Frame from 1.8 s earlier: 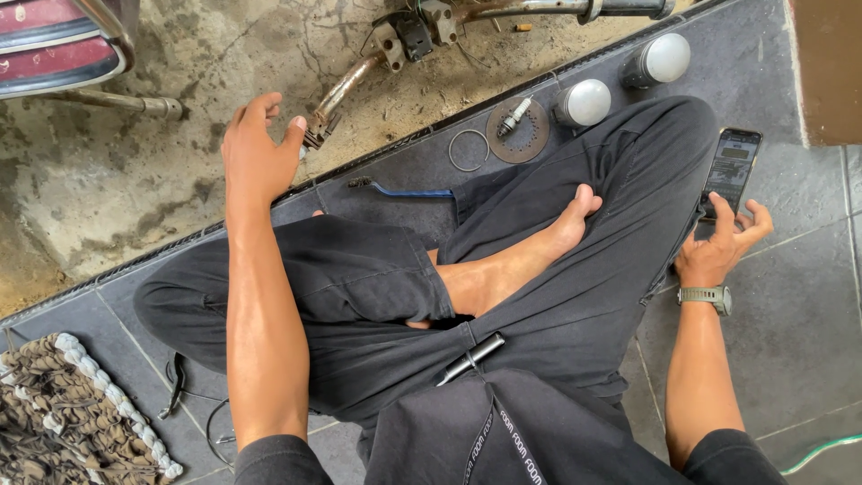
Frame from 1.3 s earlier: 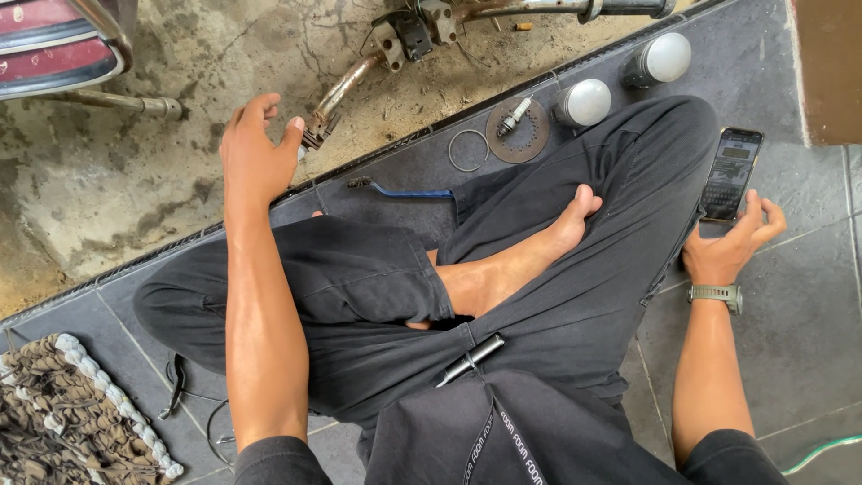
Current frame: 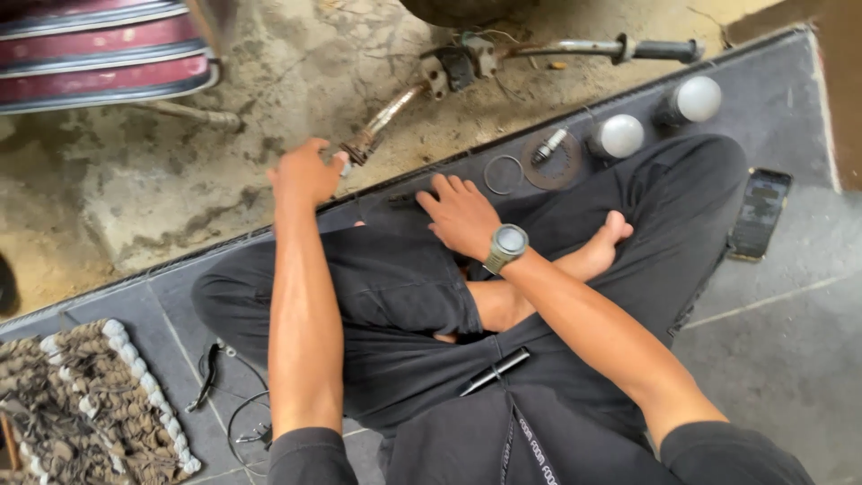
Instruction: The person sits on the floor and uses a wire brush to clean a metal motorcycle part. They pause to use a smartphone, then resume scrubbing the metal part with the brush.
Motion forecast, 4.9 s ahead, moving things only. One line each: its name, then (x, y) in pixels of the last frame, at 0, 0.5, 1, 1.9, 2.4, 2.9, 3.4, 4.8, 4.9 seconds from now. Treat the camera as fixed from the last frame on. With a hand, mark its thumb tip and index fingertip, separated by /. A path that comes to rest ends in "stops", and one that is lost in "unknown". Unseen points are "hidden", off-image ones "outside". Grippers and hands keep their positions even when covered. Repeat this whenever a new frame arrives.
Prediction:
blue-handled wire brush: (420, 201) (431, 119) (413, 123) (422, 119) (429, 113) (423, 113) (433, 107) stops
left hand: (343, 158)/(326, 146) (353, 169)/(336, 152) (355, 168)/(333, 151) (361, 169)/(335, 145) stops
right hand: (435, 226)/(423, 195) (443, 135)/(437, 122) (421, 131)/(413, 117) (428, 126)/(425, 116) (440, 118)/(433, 112) (432, 118)/(429, 113) (443, 111)/(438, 105) stops

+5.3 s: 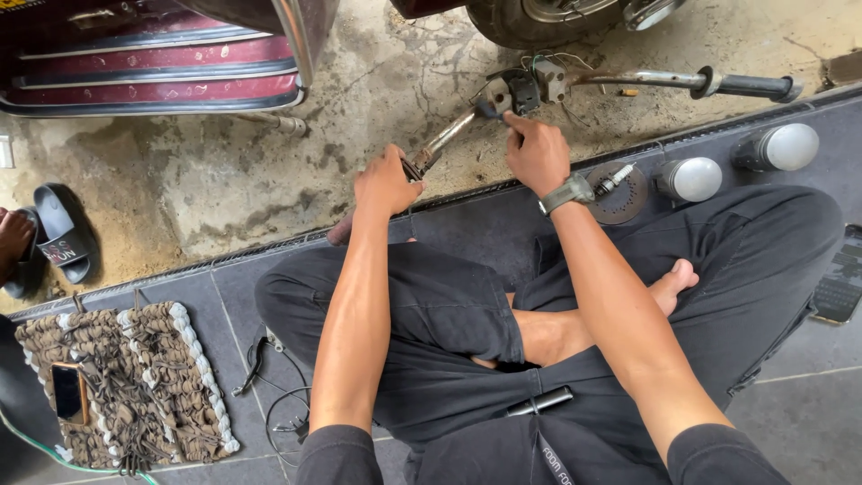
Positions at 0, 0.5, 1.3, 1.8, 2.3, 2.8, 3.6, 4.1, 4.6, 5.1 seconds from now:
blue-handled wire brush: (505, 119) (496, 125) (486, 129) (479, 134) (472, 138) (462, 146) (476, 133) stops
right hand: (516, 131)/(508, 117) (507, 134)/(498, 123) (499, 138)/(491, 129) (490, 142)/(480, 133) (483, 146)/(475, 137) (478, 156)/(469, 148) (488, 141)/(480, 133) stops

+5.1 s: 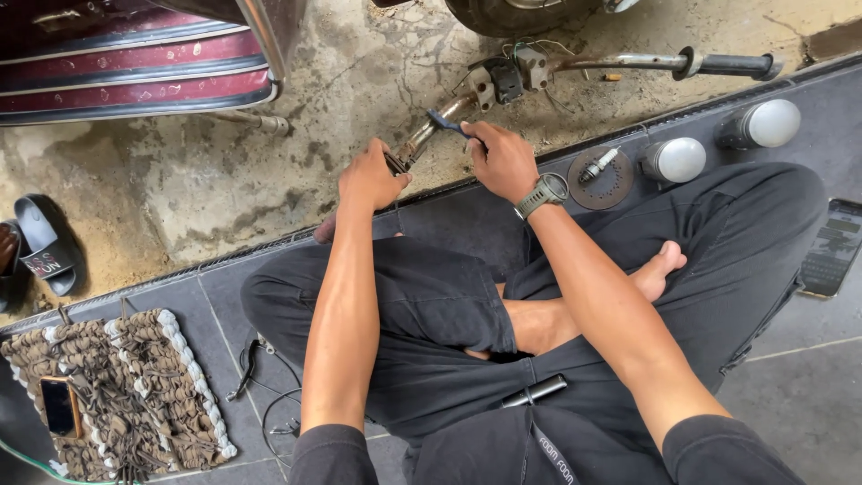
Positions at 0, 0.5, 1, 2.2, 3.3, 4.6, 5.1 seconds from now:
blue-handled wire brush: (459, 128) (461, 127) (458, 127) (472, 119) (434, 146) (420, 151) (423, 170)
right hand: (475, 138)/(463, 129) (483, 134)/(469, 127) (481, 134)/(467, 128) (495, 125)/(480, 122) (451, 154)/(440, 147) (430, 165)/(422, 149) (433, 188)/(425, 170)

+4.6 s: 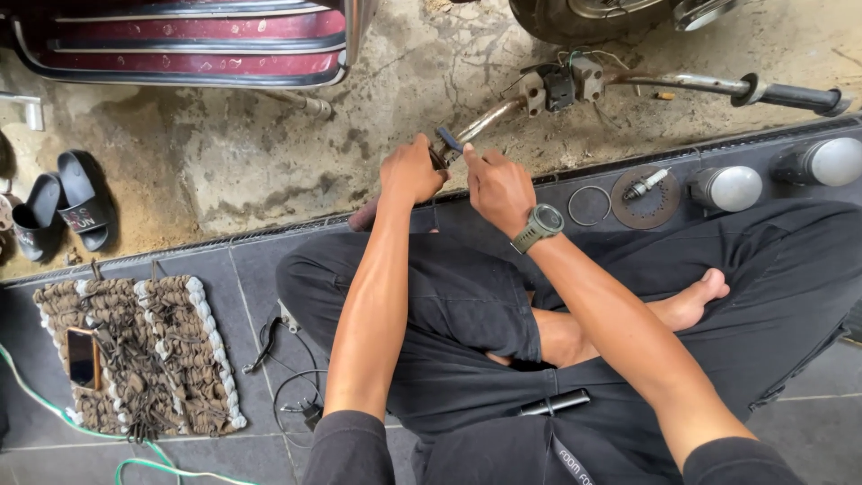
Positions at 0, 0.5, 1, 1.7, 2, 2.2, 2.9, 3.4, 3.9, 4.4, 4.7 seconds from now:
blue-handled wire brush: (463, 150) (464, 168) (471, 139) (467, 149) (470, 145) (468, 157) (466, 150) (478, 138) (692, 213) outside (784, 247)
right hand: (472, 164)/(465, 147) (472, 188)/(466, 169) (477, 158)/(473, 137) (479, 166)/(468, 146) (482, 165)/(470, 142) (478, 176)/(465, 150) (481, 168)/(468, 144) (493, 160)/(481, 133) (751, 171)/(737, 173) outside outside

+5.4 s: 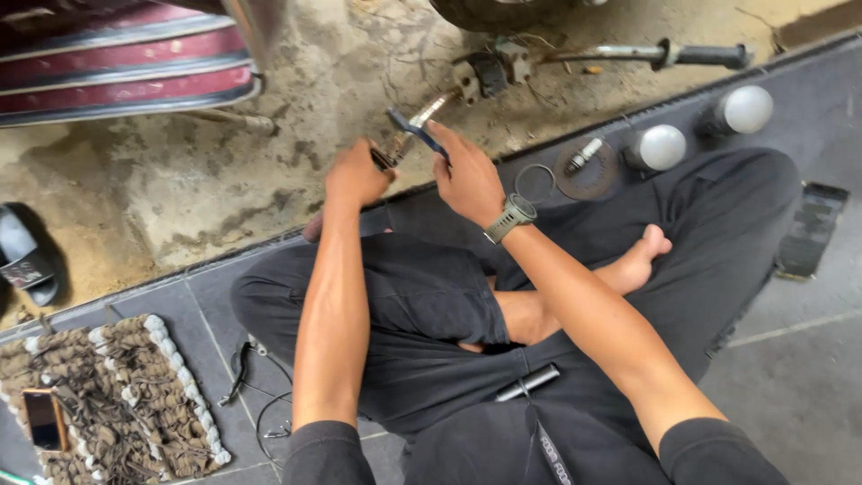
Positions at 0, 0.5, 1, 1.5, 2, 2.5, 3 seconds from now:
blue-handled wire brush: (424, 137) (432, 145) (447, 128) (446, 129) (450, 124) (463, 116) (473, 111)
right hand: (441, 157)/(431, 125) (445, 156)/(438, 149) (457, 139)/(451, 130) (461, 139)/(454, 133) (464, 136)/(457, 128) (473, 126)/(467, 118) (483, 121)/(478, 111)

